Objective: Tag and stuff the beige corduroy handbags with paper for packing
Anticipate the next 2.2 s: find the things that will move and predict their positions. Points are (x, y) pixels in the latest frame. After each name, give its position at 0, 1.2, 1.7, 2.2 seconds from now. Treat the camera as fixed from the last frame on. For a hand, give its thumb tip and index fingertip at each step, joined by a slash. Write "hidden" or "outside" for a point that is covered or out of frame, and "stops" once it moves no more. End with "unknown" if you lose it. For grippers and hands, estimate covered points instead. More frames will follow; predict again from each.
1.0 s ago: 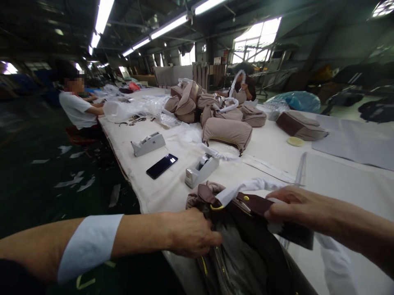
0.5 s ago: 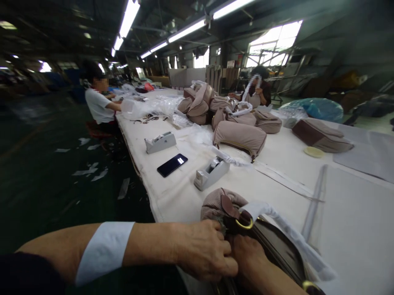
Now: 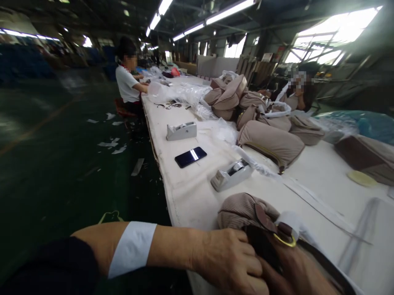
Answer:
beige corduroy handbag: (277, 250) outside outside (281, 290)
left hand: (259, 293)/(257, 289) (273, 268)/(277, 269) (276, 263)/(297, 228) outside
right hand: (257, 262)/(247, 247) outside unknown

